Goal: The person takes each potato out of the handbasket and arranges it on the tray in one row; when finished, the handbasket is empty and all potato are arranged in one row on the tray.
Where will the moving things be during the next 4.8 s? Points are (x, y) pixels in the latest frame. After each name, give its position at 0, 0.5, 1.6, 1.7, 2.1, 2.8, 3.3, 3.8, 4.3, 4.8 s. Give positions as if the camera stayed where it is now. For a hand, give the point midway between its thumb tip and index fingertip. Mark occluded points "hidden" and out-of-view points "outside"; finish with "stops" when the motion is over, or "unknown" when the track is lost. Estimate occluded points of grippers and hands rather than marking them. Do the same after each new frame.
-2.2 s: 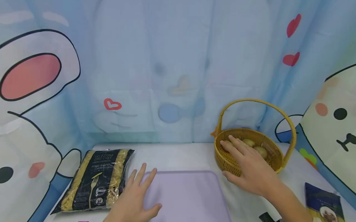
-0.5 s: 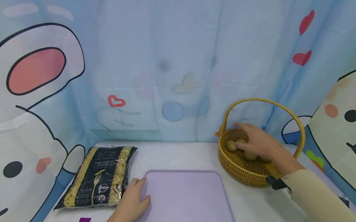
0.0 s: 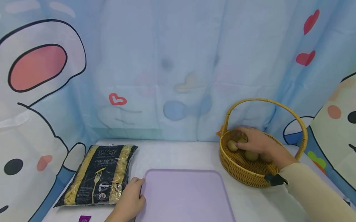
small yellow potato: (233, 146) (233, 146) (232, 144) (232, 144) (233, 140) (235, 142) (223, 147) (202, 153) (185, 161) (175, 166)
right hand: (243, 135) (242, 135) (237, 144) (237, 143) (239, 139) (241, 142) (229, 147) (209, 154) (193, 162) (183, 167)

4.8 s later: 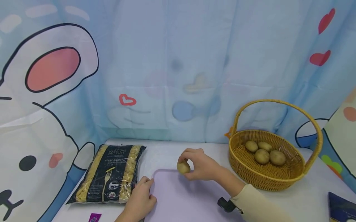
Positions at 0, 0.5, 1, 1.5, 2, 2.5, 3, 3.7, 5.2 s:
small yellow potato: (184, 167) (171, 175) (164, 177) stops
right hand: (192, 168) (179, 175) (172, 176) (174, 175) (184, 169) (199, 159) (212, 150) (232, 139) (257, 138)

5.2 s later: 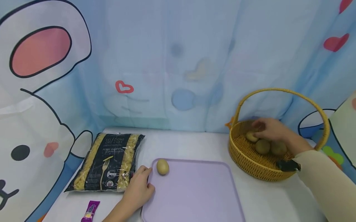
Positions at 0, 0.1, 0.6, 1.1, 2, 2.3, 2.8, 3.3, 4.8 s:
small yellow potato: (252, 136) (252, 136) (250, 135) (248, 133) (247, 125) (238, 127) (215, 139) (196, 151) (177, 164)
right hand: (259, 130) (258, 130) (256, 136) (254, 134) (252, 127) (245, 129) (222, 141) (205, 152) (185, 164)

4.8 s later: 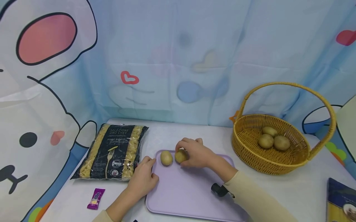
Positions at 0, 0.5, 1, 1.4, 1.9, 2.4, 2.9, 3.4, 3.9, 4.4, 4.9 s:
plump yellow-brown potato: (266, 141) (266, 141) (266, 141) (266, 141) (266, 141) (266, 141) (266, 141) (265, 141) (262, 142) (261, 144) (256, 137)
right hand: (189, 157) (199, 148) (214, 138) (227, 131) (244, 126) (261, 124) (272, 130) (268, 139) (266, 142) (265, 143) (261, 138)

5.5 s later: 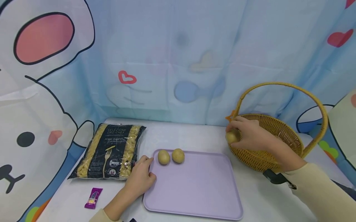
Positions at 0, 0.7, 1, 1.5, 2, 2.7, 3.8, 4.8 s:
plump yellow-brown potato: (233, 137) (201, 152) (194, 156) (192, 158) stops
right hand: (237, 138) (208, 153) (201, 157) (198, 159) (203, 153) (224, 137) (244, 122) (257, 125)

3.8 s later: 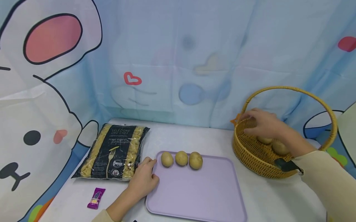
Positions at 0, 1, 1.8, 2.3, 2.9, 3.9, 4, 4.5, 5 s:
oval pale yellow potato: (265, 139) (265, 139) (260, 134) (255, 126) (246, 129) (215, 155) (212, 157) (206, 159) (207, 159)
right hand: (249, 125) (263, 128) (263, 133) (260, 126) (251, 129) (221, 154) (220, 156) (213, 157) (215, 155)

